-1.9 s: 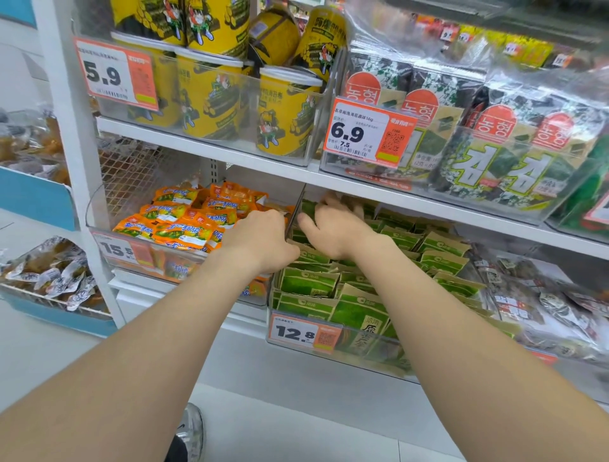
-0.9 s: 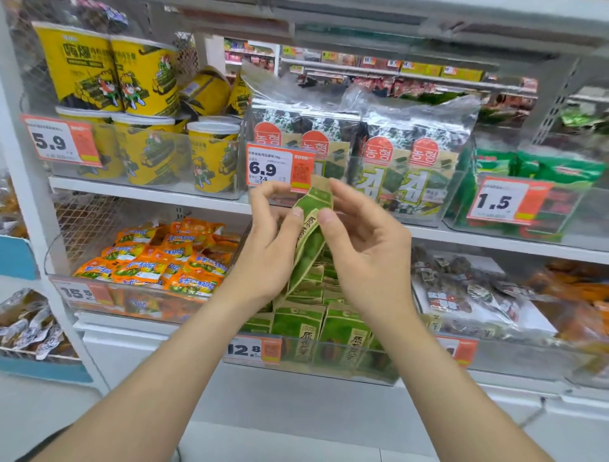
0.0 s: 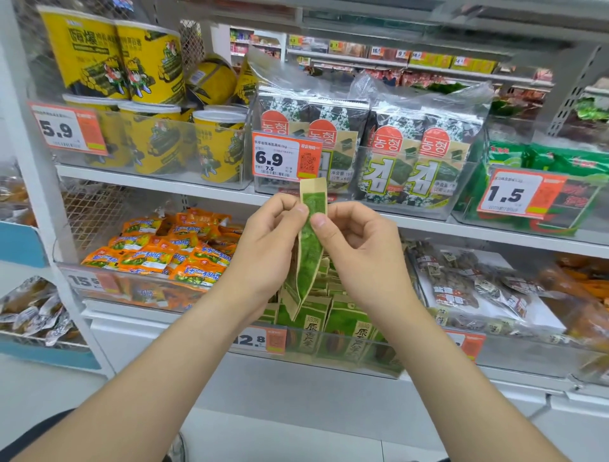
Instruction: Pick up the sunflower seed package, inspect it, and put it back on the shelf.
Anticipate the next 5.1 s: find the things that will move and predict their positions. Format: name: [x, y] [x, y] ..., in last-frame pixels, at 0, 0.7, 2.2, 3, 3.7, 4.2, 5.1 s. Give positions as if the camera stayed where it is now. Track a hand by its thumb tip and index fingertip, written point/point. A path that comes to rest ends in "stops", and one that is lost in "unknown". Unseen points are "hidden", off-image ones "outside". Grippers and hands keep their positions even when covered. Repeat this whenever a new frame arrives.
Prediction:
green sunflower seed packet: [307, 248] [306, 214] [326, 253] [307, 228] [317, 218] [327, 225] [301, 246]
left hand: [303, 207]/[311, 221] [319, 240]/[301, 203] [317, 233]/[317, 235] [288, 205]/[290, 207] [305, 245]/[320, 200] [320, 258]/[332, 209] [275, 229]/[283, 227]
right hand: [318, 220]/[319, 224] [328, 220]/[317, 231] [320, 218]/[331, 225] [307, 241]/[325, 240] [327, 229]/[318, 237] [303, 243]/[358, 176] [315, 246]/[330, 227]

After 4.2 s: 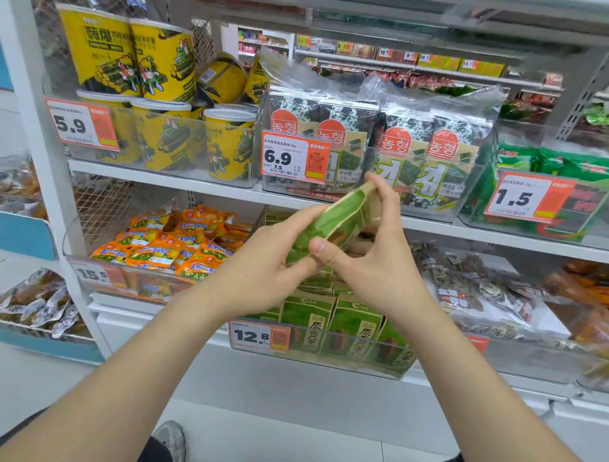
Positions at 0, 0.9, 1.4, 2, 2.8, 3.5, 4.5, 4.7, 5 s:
green sunflower seed packet: [335, 224] [309, 244] [305, 247] [313, 241] [308, 239] [280, 231] [264, 234] [267, 226] [272, 224]
left hand: [327, 256]/[340, 208] [283, 227]/[291, 225] [280, 223]/[274, 229] [282, 220]/[286, 226] [273, 238]/[267, 234] [276, 246]/[280, 238] [248, 254]/[247, 233] stops
right hand: [311, 242]/[367, 176] [322, 244]/[337, 226] [335, 237]/[321, 241] [349, 231]/[332, 229] [330, 257]/[320, 231] [311, 251]/[298, 221] [268, 252]/[270, 223] [255, 237]/[266, 214] [280, 246]/[280, 233]

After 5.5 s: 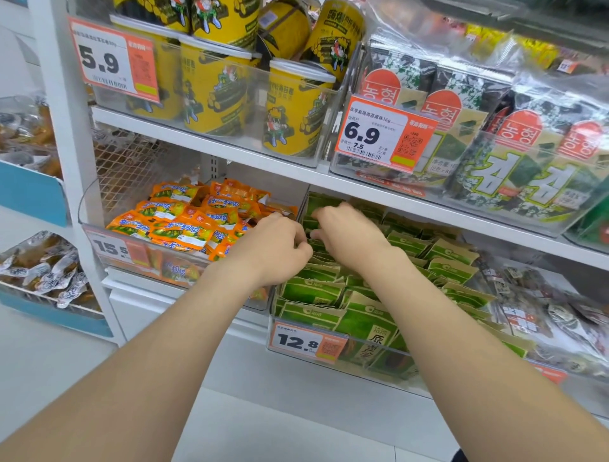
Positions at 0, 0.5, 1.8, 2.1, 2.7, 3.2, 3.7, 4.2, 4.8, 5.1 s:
left hand: [305, 243]/[306, 251] [305, 242]/[306, 251] [319, 264]/[303, 245] [319, 264]/[302, 247] [312, 258]/[299, 239] [308, 260]/[304, 242] [316, 244]/[300, 241] [325, 268]/[296, 241] [320, 300]/[317, 279] [297, 290]/[309, 300]
right hand: [325, 234]/[321, 221] [338, 225]/[325, 215] [331, 247]/[325, 222] [340, 232]/[329, 224] [313, 247]/[314, 228] [316, 256]/[323, 246] [330, 233]/[324, 229] [323, 250]/[320, 252] [380, 262]/[374, 270] [376, 296]/[375, 286]

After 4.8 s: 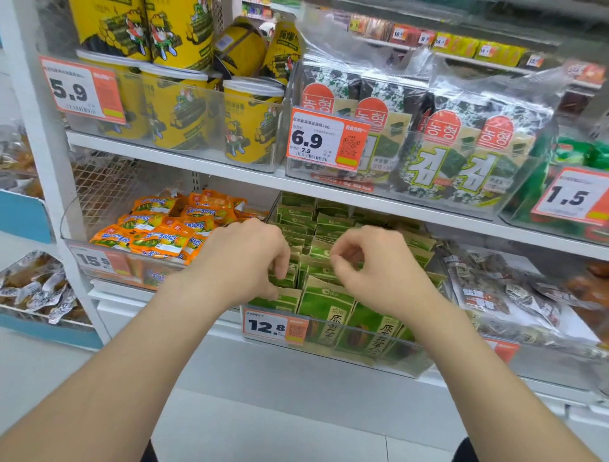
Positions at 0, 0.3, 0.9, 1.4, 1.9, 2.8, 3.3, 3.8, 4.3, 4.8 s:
green sunflower seed packet: [324, 311] [324, 311] [326, 312] [362, 271] [366, 270] [371, 209] [380, 215] [372, 214] [358, 233] [366, 246]
left hand: [283, 292]/[279, 273] [265, 285]/[273, 293] [253, 279]/[276, 274] [329, 230]/[351, 228] [386, 220]/[364, 232] [354, 189]/[365, 199] [389, 255]/[370, 208] [374, 247]/[360, 208] [336, 208]/[330, 204] [325, 206]/[351, 210]
right hand: [334, 254]/[330, 261] [334, 285]/[334, 276] [330, 290]/[341, 291] [397, 218]/[397, 225] [384, 224]/[363, 225] [388, 240]/[391, 251] [407, 226]/[393, 251] [392, 231]/[371, 249] [392, 234]/[367, 247] [394, 242]/[380, 241]

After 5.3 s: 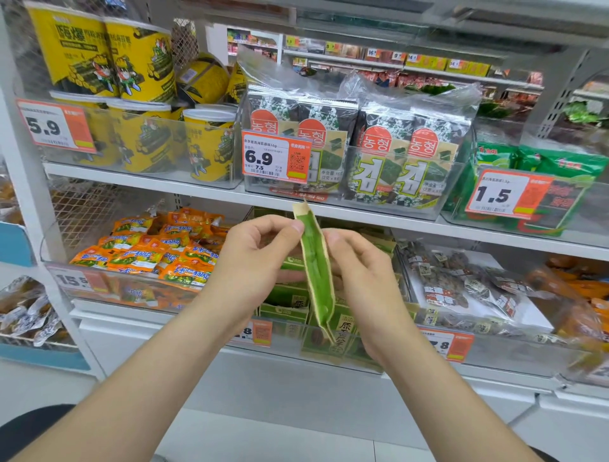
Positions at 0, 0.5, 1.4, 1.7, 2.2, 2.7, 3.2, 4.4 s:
green sunflower seed packet: [317, 269] [323, 271] [315, 224] [320, 229] [332, 266] [333, 274] [304, 268] [280, 310]
left hand: [297, 226]/[308, 235] [302, 228]/[312, 238] [307, 268]/[311, 217] [302, 266]/[318, 219] [303, 270]/[331, 235] [283, 320]/[276, 283] [281, 275]/[280, 272] [288, 267]/[285, 270]
right hand: [326, 237]/[315, 238] [322, 237]/[319, 247] [325, 250]/[320, 264] [304, 261]/[335, 234] [313, 258]/[363, 222] [349, 244]/[358, 251] [318, 281]/[310, 262] [276, 270]/[289, 294]

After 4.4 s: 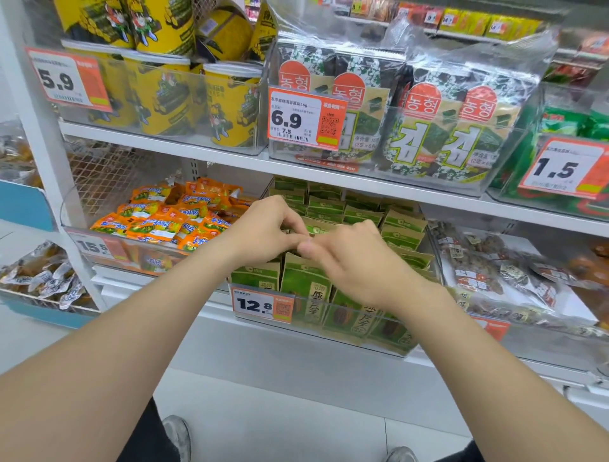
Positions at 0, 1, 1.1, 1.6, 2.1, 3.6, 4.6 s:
green sunflower seed packet: hidden [370, 191] [384, 194] [361, 216] [352, 232] [368, 188] [359, 231]
left hand: [313, 242]/[309, 244] [291, 237]/[307, 241] [287, 217]/[308, 218] [344, 185]/[352, 171] [370, 191]/[353, 194] [345, 224]/[354, 187] [322, 186]/[346, 190]
right hand: [302, 244]/[316, 270] [403, 169]/[410, 164] [422, 167]/[423, 176] [401, 180]/[380, 178] [380, 189]/[368, 197] [373, 215]/[362, 228] [393, 197]/[380, 236]

